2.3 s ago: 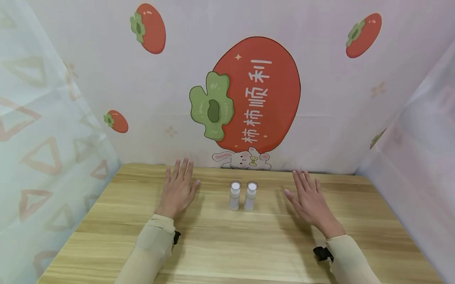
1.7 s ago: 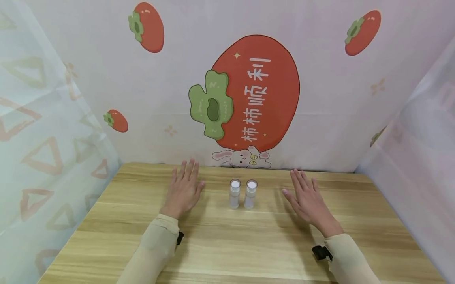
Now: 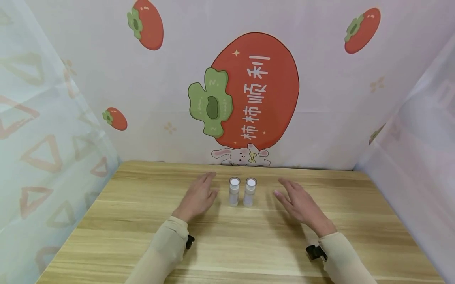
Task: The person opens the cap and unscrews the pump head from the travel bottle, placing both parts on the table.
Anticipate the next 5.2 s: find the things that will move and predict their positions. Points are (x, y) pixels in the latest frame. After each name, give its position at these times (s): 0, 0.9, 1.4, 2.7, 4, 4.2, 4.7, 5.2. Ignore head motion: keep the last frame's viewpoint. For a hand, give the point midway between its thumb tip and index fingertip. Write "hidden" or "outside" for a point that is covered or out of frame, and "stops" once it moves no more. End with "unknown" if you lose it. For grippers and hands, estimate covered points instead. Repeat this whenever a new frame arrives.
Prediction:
clear plastic cap: (235, 184) (235, 184) (235, 184) (243, 189) (255, 194) (255, 194) (254, 192) (254, 190)
white pump head: (235, 186) (235, 186) (235, 186) (241, 191) (252, 194) stops
left hand: (212, 183) (229, 193) (233, 193) (235, 195) (243, 195) stops
right hand: (274, 187) (266, 196) (263, 199) (257, 201) (251, 197) stops

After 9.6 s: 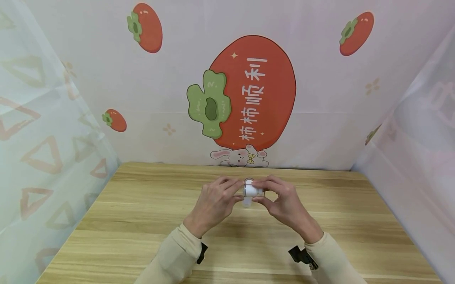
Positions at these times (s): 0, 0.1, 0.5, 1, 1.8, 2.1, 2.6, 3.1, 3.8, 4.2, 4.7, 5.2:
clear travel bottle body: (238, 192) (238, 192) (238, 192) (231, 189) (219, 188) (216, 188) (217, 189) (219, 193) (221, 197) stops
clear plastic cap: (255, 191) (255, 191) (256, 191) (262, 189) (266, 187) (269, 188) (269, 191) (268, 198) (267, 198) stops
white pump head: (252, 191) (252, 191) (252, 191) (245, 187) (235, 185) (232, 184) (232, 184) (234, 186) (237, 189) stops
left hand: (241, 192) (241, 192) (241, 192) (233, 189) (224, 189) (221, 189) (222, 189) (224, 193) (226, 196) stops
right hand: (250, 195) (250, 195) (250, 195) (255, 193) (265, 191) (268, 190) (267, 194) (265, 200) (262, 200) (260, 198) (258, 196) (264, 191)

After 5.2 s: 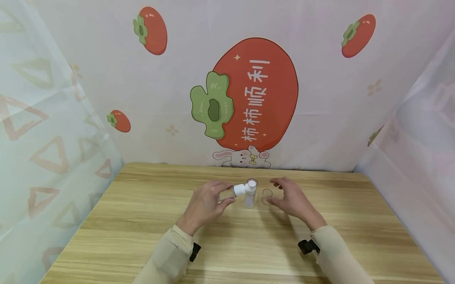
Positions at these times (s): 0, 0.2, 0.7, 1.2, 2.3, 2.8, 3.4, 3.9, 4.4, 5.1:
clear travel bottle body: (226, 194) (227, 194) (229, 191) (235, 189) (240, 191) (238, 191) stops
white pump head: (241, 189) (242, 189) (244, 188) (249, 186) (254, 188) stops
left hand: (231, 195) (232, 195) (233, 191) (237, 189) (242, 191) stops
right hand: (266, 192) (268, 191) (262, 191) (252, 192) (244, 191) (245, 192) (245, 195) (245, 198) (245, 194) (245, 193)

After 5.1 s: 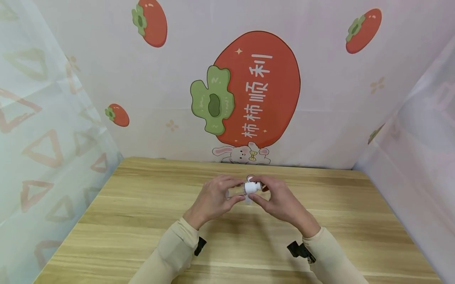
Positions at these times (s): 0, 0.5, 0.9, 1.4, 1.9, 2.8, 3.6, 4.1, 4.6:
white pump head: (252, 187) (253, 188) (253, 188) (253, 187) (252, 187) (252, 188) (253, 188) (260, 188) (270, 188)
right hand: (245, 190) (244, 192) (244, 192) (246, 190) (247, 189) (245, 192) (246, 195) (252, 194) (262, 193)

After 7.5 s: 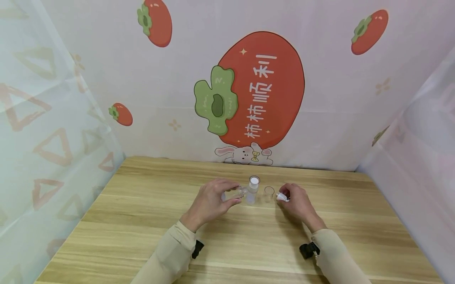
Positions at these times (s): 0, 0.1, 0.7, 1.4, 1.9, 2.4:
clear travel bottle body: (232, 194) (232, 194) (228, 191) (213, 184) (207, 182) (203, 184)
left hand: (237, 195) (237, 195) (232, 191) (217, 182) (209, 182) (205, 183)

